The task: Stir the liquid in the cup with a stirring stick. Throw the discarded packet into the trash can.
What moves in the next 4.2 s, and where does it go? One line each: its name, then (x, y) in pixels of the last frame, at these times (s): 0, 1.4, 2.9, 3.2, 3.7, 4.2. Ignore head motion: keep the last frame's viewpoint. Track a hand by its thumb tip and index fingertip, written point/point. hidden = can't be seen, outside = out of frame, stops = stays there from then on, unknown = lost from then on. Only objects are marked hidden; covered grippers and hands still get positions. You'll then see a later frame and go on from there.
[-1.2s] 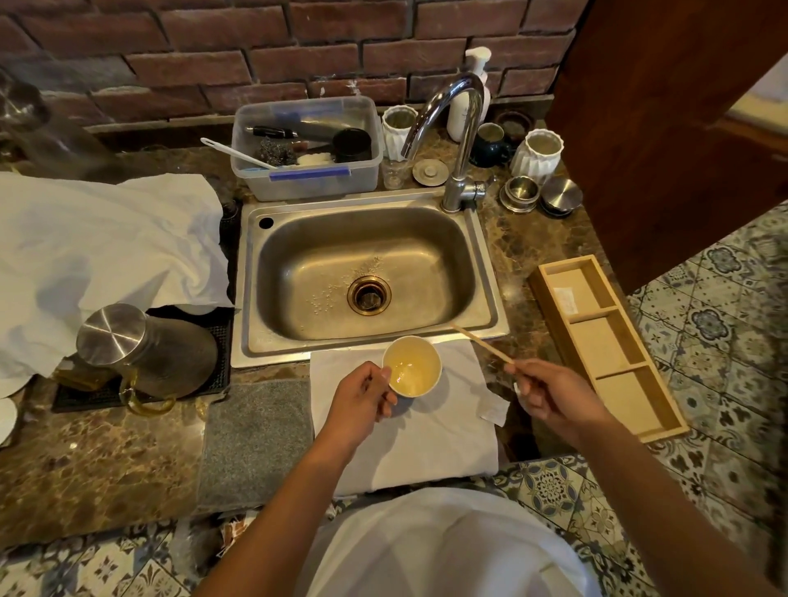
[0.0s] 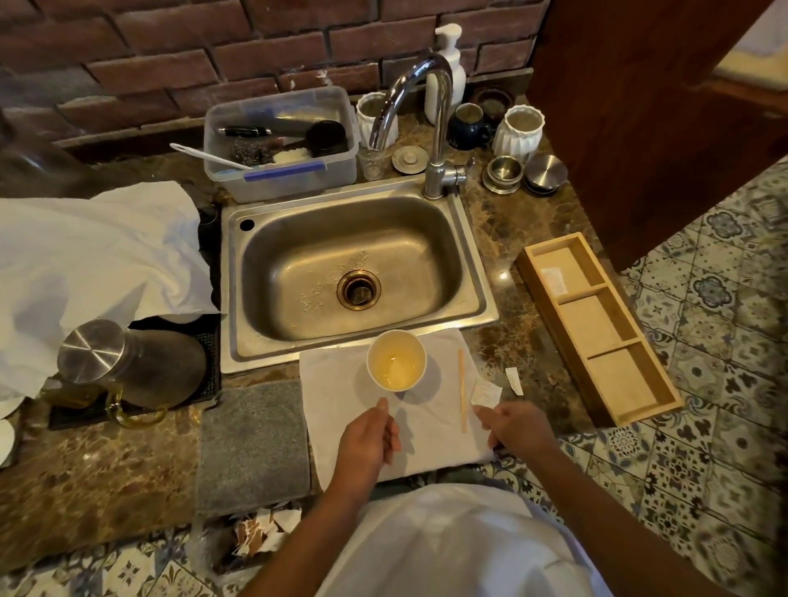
square white paper packet: (486, 394) (492, 395) outside outside outside outside
small torn white packet strip: (513, 380) (522, 367) (303, 563) outside outside (229, 571)
left hand: (382, 401)/(398, 435) (481, 397)/(476, 403) outside outside outside outside
right hand: (478, 408)/(484, 433) (521, 377)/(524, 356) (312, 554)/(314, 555) outside outside (235, 562)/(236, 566)

